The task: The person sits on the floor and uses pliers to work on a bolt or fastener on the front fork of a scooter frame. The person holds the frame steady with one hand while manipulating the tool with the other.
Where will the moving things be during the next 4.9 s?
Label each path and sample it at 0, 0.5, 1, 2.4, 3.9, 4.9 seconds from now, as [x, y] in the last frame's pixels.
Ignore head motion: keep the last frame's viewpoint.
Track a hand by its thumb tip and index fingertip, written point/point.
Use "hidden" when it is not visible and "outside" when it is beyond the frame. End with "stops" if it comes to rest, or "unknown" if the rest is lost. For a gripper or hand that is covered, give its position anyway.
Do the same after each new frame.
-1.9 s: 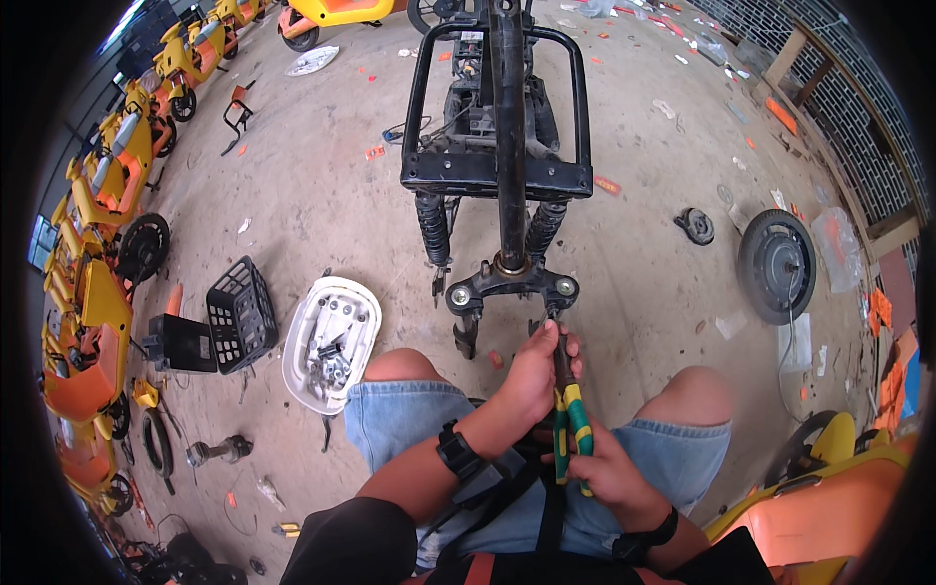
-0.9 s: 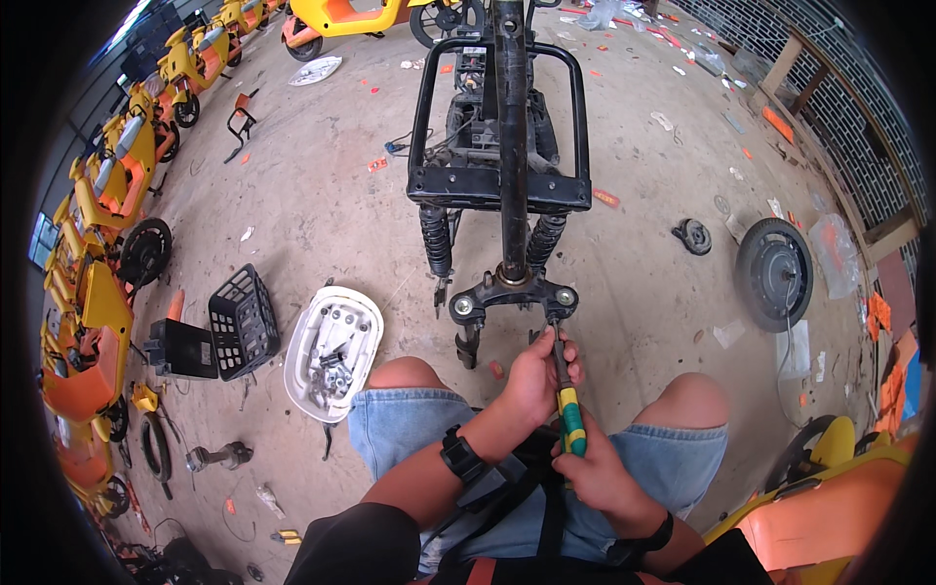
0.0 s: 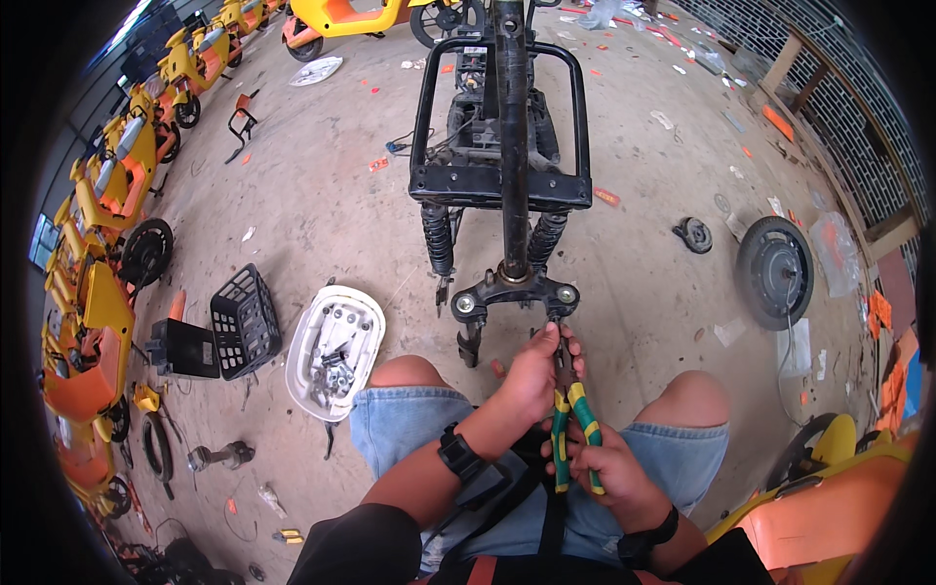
right hand: [577, 462]/[553, 421] [574, 464]/[555, 417] [573, 463]/[553, 414] [563, 446]/[552, 421] [563, 447]/[546, 429] [590, 440]/[543, 415]

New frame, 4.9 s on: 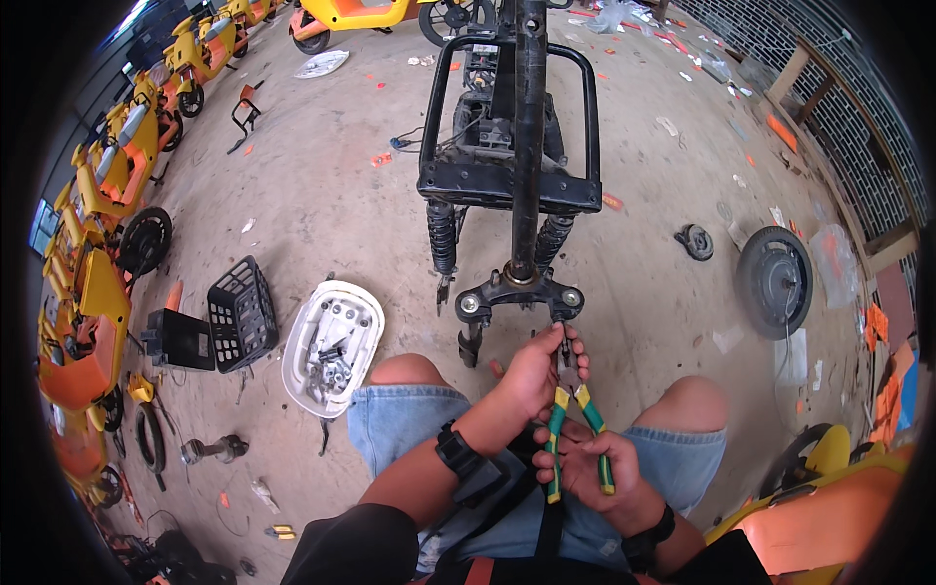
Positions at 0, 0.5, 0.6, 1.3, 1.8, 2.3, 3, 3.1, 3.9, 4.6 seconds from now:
right hand: [592, 444]/[545, 418] [570, 457]/[544, 418] [571, 454]/[547, 418] [569, 456]/[544, 419] [570, 455]/[544, 419] [570, 452]/[546, 417] [574, 441]/[544, 422] [575, 442]/[544, 422] [594, 437]/[542, 421] [594, 432]/[543, 423]

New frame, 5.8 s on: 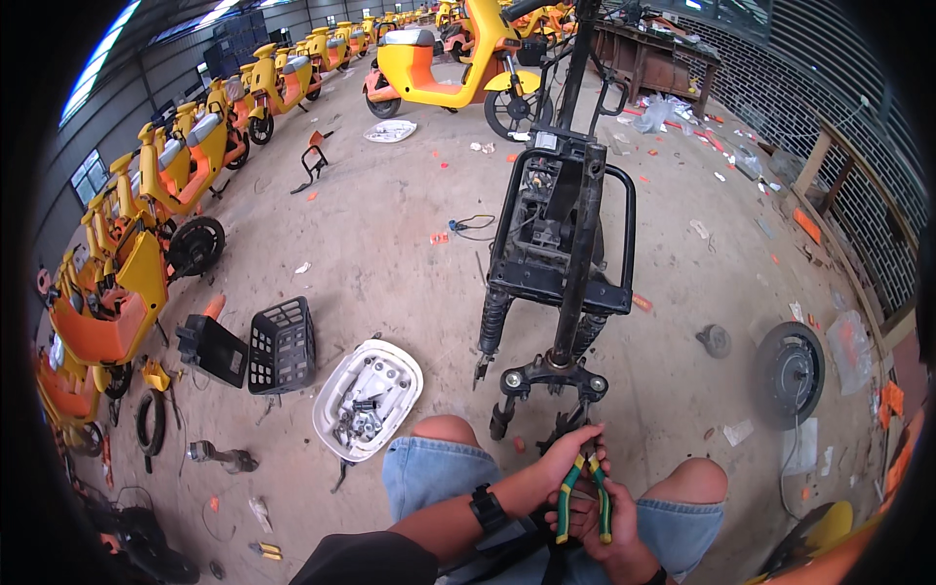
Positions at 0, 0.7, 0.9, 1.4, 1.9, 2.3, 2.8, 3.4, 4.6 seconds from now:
left hand: [599, 424]/[600, 442] [587, 412]/[602, 427] [584, 409]/[604, 421] [589, 406]/[605, 421] [589, 404]/[606, 413] [592, 404]/[608, 411] [598, 419]/[613, 424] [600, 421]/[599, 439] [588, 406]/[596, 422]
right hand: [609, 480]/[564, 485] [608, 478]/[566, 482] [602, 483]/[570, 486] [598, 491]/[579, 489] [594, 494]/[572, 486] [598, 490]/[563, 485] [612, 482]/[568, 483] [582, 498]/[601, 474] [564, 515]/[569, 491]

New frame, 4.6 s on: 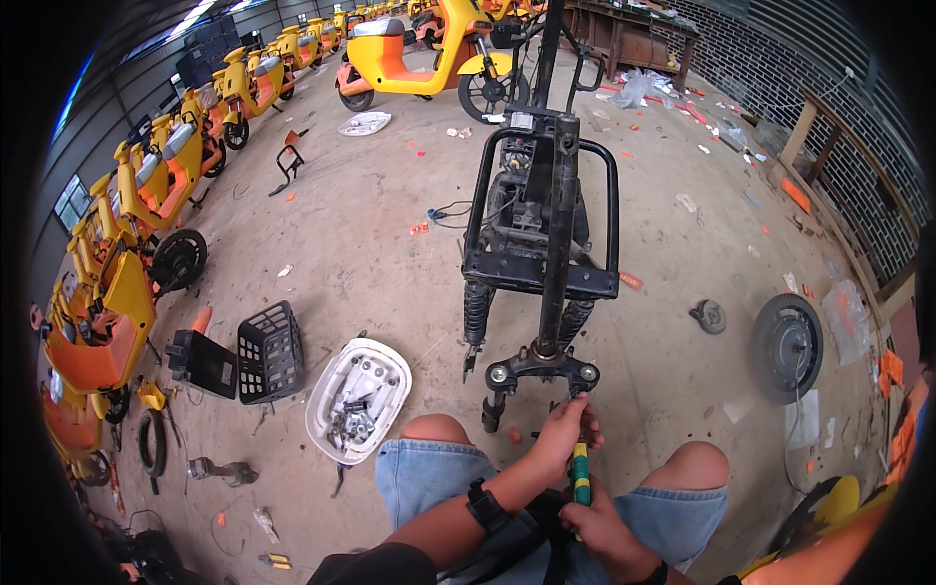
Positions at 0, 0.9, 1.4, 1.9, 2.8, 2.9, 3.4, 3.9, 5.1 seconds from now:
right hand: [562, 511]/[567, 485] [575, 512]/[565, 483] [579, 508]/[565, 484] [580, 509]/[562, 484] [575, 508]/[557, 480] [575, 503]/[558, 478] [576, 493]/[564, 484] [587, 490]/[562, 482] [590, 490]/[552, 480]

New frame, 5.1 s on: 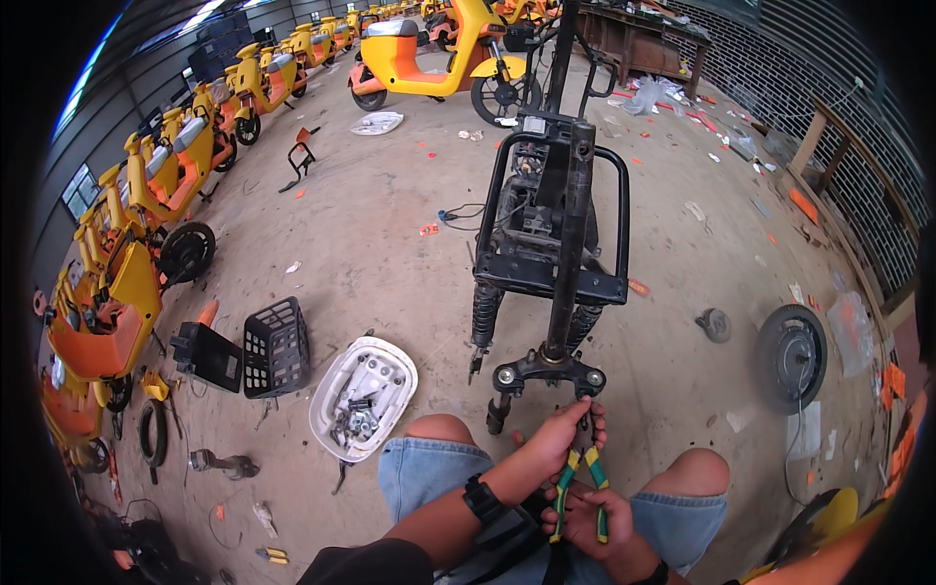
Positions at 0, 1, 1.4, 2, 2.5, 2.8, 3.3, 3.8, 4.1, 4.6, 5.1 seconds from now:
left hand: [585, 397]/[600, 412] [586, 398]/[599, 412] [588, 398]/[601, 411] [587, 400]/[601, 413] [599, 407]/[608, 421] [598, 409]/[601, 429] [604, 413]/[602, 435] [607, 411]/[604, 431] [602, 409]/[600, 427] [603, 408]/[600, 428] [449, 346]/[468, 351]
right hand: [592, 494]/[554, 483] [585, 494]/[555, 486] [606, 488]/[557, 482] [591, 492]/[556, 485] [613, 483]/[559, 481] [597, 485]/[557, 486] [557, 507]/[606, 460] [568, 512]/[575, 487] [570, 508]/[572, 490] [577, 505]/[573, 484] [574, 510]/[567, 474]

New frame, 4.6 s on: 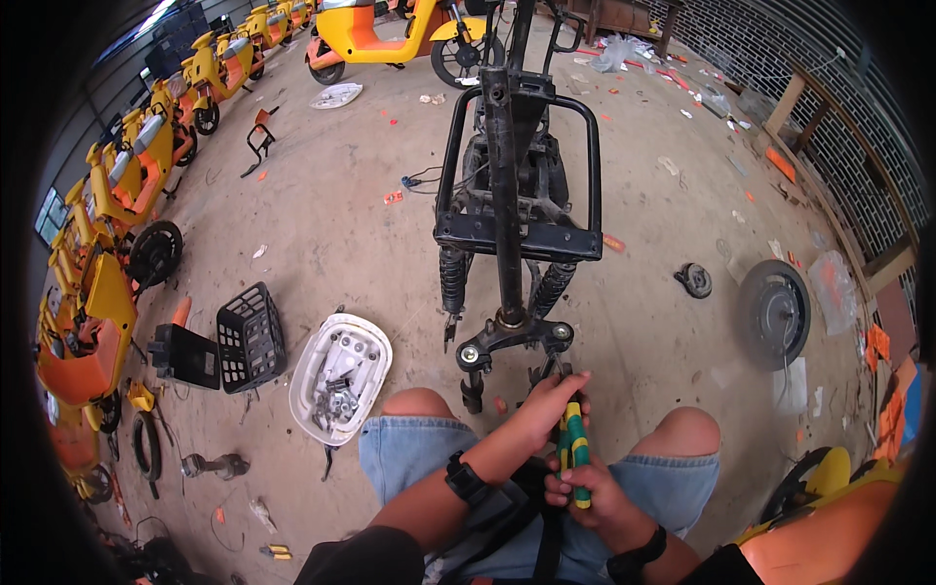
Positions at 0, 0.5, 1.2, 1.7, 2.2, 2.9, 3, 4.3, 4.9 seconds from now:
black scooter front fork with steering stem: [512, 319] [513, 320] [537, 311] [522, 316] [538, 307] [538, 315] stops
left hand: [585, 371]/[584, 392] [417, 316]/[439, 319] [454, 291]/[482, 297] [493, 321]/[484, 319] [577, 369]/[575, 362] [564, 370]/[585, 371] [564, 370]/[585, 371] [564, 368]/[580, 372] [558, 363]/[585, 371]
right hand: [567, 475]/[561, 454] [564, 481]/[553, 442] [569, 482]/[571, 446] [588, 468]/[580, 467] [574, 476]/[578, 441] [567, 491]/[563, 455] [568, 492]/[563, 454] [578, 478]/[570, 450] [581, 477]/[563, 453]

